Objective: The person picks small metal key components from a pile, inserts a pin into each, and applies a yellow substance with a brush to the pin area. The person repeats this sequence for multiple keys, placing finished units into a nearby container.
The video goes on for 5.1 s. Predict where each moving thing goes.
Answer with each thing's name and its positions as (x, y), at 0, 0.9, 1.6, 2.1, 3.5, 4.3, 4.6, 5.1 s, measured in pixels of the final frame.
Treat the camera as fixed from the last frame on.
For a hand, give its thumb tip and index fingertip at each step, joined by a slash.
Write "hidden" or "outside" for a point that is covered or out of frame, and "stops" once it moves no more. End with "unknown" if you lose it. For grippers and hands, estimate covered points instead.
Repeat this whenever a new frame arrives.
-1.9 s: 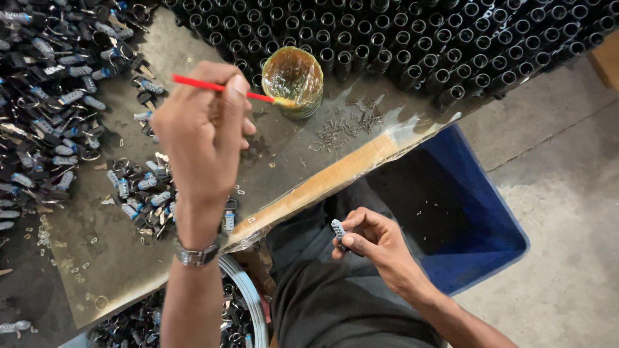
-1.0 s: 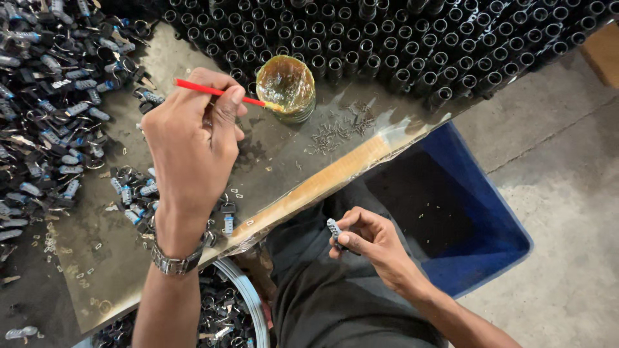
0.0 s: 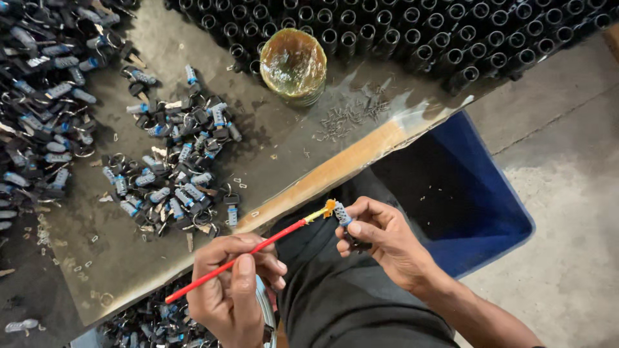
red-handled brush: (253, 251) (205, 214) (221, 85) stops
grey-blue lock cylinder with keys: (201, 179) (201, 179) (201, 179) (196, 172) (340, 234) (337, 216) (336, 210) (333, 221)
left hand: (241, 254)/(245, 243) (199, 211)/(203, 204) (189, 200)/(178, 187) (199, 171)/(192, 163) (303, 179)/(303, 162) (308, 205)/(303, 196) (290, 190)/(289, 186) (317, 225)/(312, 216)
right hand: (355, 225)/(350, 218) (350, 227)/(344, 218) (230, 332)/(215, 296) (295, 260)/(284, 252) (335, 238)/(324, 246) (340, 220)/(324, 224) (338, 214)/(322, 219) (346, 222)/(325, 218)

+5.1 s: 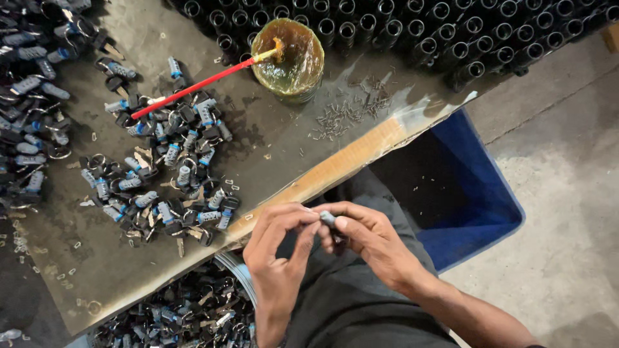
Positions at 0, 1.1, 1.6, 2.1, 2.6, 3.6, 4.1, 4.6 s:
red-handled brush: (207, 82) (207, 82) (207, 82) (207, 82) (192, 85) (266, 229) (261, 231) (245, 231)
grey-blue lock cylinder with keys: (329, 219) (324, 226) (325, 225) (335, 225) (343, 216) (335, 217) stops
left hand: (314, 225)/(308, 217) (312, 233)/(308, 225) (313, 235)/(309, 226) (290, 198)/(289, 186) (181, 74)/(190, 71) (235, 235)/(242, 230) (230, 237)/(238, 231) (219, 239)/(226, 232)
right hand: (342, 220)/(321, 216) (341, 225)/(328, 226) (339, 223)/(328, 225) (348, 223)/(335, 220) (352, 224)/(343, 214) (344, 220)/(336, 215) stops

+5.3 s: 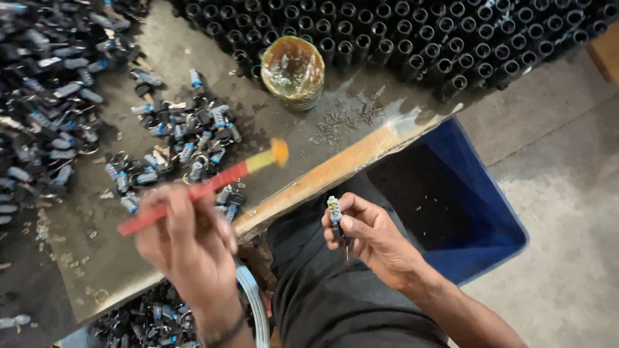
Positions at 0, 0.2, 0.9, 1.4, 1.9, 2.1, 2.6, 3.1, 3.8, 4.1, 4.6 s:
red-handled brush: (205, 189) (210, 91) (222, 91) stops
grey-blue lock cylinder with keys: (224, 194) (218, 193) (194, 190) (176, 187) (322, 244) (341, 243) (346, 215) (350, 208) (349, 182) (364, 183) (340, 220)
left hand: (177, 196)/(185, 194) (208, 93)/(202, 95) (228, 205)/(216, 196) (183, 190)/(173, 187) (290, 212)/(288, 196) (299, 210)/(292, 187) (303, 220)/(298, 213) (318, 221)/(310, 214) (288, 197)/(289, 204) (296, 207)/(293, 208) (330, 227)/(322, 219)
right hand: (345, 220)/(340, 215) (348, 220)/(343, 209) outside/(211, 307) (298, 255)/(291, 243) (322, 249)/(313, 257) (337, 250)/(330, 252) (326, 225)/(323, 225) (330, 219)/(329, 219) (332, 185)/(333, 176) (361, 186)/(341, 182) (350, 230)/(343, 221)

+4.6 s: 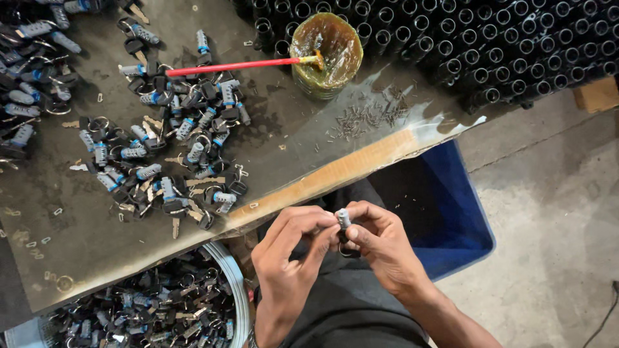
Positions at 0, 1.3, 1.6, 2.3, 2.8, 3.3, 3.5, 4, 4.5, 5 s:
red-handled brush: (244, 66) (244, 66) (244, 66) (244, 66) (250, 187) (275, 210) (265, 211) (275, 213) (264, 202) (248, 53)
grey-blue lock cylinder with keys: (343, 219) (347, 225) (347, 228) (341, 220) (343, 202) (343, 205) (347, 203) (347, 207) (349, 202) (327, 202)
left hand: (333, 227)/(327, 218) (339, 230)/(334, 223) (339, 235)/(332, 222) (239, 94)/(224, 72) (208, 189)/(215, 187) (231, 218)/(242, 213) (224, 219)/(234, 215) (231, 218)/(242, 213) (223, 209)/(233, 205) (230, 87)/(220, 76)
right hand: (348, 230)/(341, 219) (345, 234)/(357, 234) (346, 237)/(357, 237) (350, 232)/(339, 214) (353, 215)/(348, 206) (355, 215)/(350, 209) (359, 215)/(355, 210) (359, 216)/(355, 211) (365, 215)/(358, 210) (342, 221)/(328, 203)

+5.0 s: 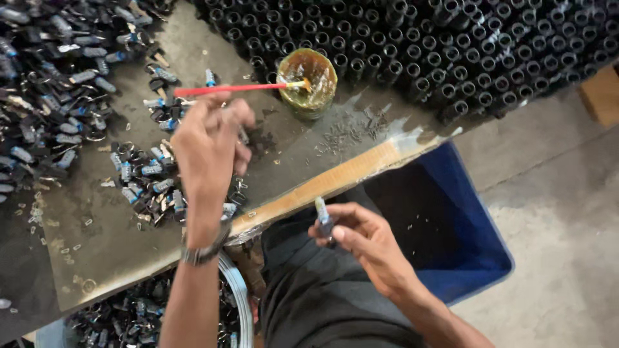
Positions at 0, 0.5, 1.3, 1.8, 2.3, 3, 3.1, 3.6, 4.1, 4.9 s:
grey-blue lock cylinder with keys: (229, 207) (229, 207) (185, 202) (333, 242) (334, 236) (339, 234) (340, 235) (338, 245) stops
left hand: (232, 113)/(225, 105) (164, 225)/(166, 213) (205, 206)/(196, 191) (307, 193)/(303, 171) (306, 210)/(294, 189) (321, 239)/(319, 229) (323, 241)/(320, 231) (323, 244)/(320, 236) (327, 244)/(323, 236) (326, 236)/(325, 229)
right hand: (337, 231)/(325, 215) (215, 341)/(203, 305) (299, 263)/(294, 249) (327, 248)/(315, 252) (344, 237)/(323, 242) (352, 238)/(335, 241) (354, 237)/(334, 242) (338, 258)/(344, 242) (337, 258)/(347, 243) (340, 254)/(338, 240)

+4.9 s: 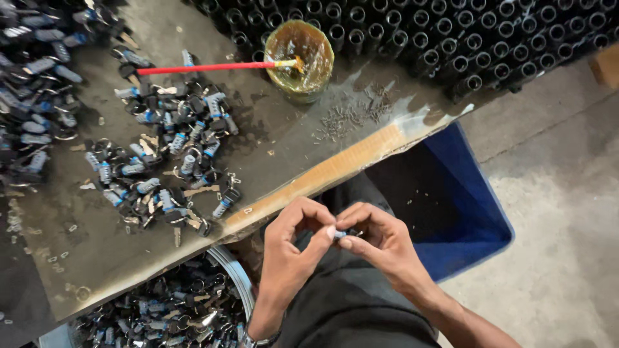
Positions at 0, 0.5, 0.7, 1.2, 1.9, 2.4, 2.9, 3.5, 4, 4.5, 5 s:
red-handled brush: (220, 67) (218, 66) (191, 70) (228, 65) (216, 80) (221, 73) (238, 70) (246, 68) (233, 101) (219, 151) (237, 150)
grey-blue lock cylinder with keys: (338, 234) (340, 230) (342, 224) (336, 219) (332, 214) (335, 209) (339, 206) (339, 204) stops
left hand: (328, 225)/(326, 219) (200, 58)/(206, 54) (183, 70)/(182, 61) (219, 70)/(222, 58) (208, 74)/(213, 70) (215, 68)/(216, 74) (226, 61)/(233, 60) (230, 60)/(236, 62) (222, 88)/(223, 85) (209, 139)/(210, 131) (230, 148)/(229, 140)
right hand: (343, 243)/(340, 228) (347, 241)/(337, 226) (345, 236)/(337, 222) (339, 232)/(333, 219) (337, 224)/(331, 211) (341, 219)/(333, 208) (345, 216)/(337, 205) (346, 214)/(338, 202) (346, 209)/(337, 198) stops

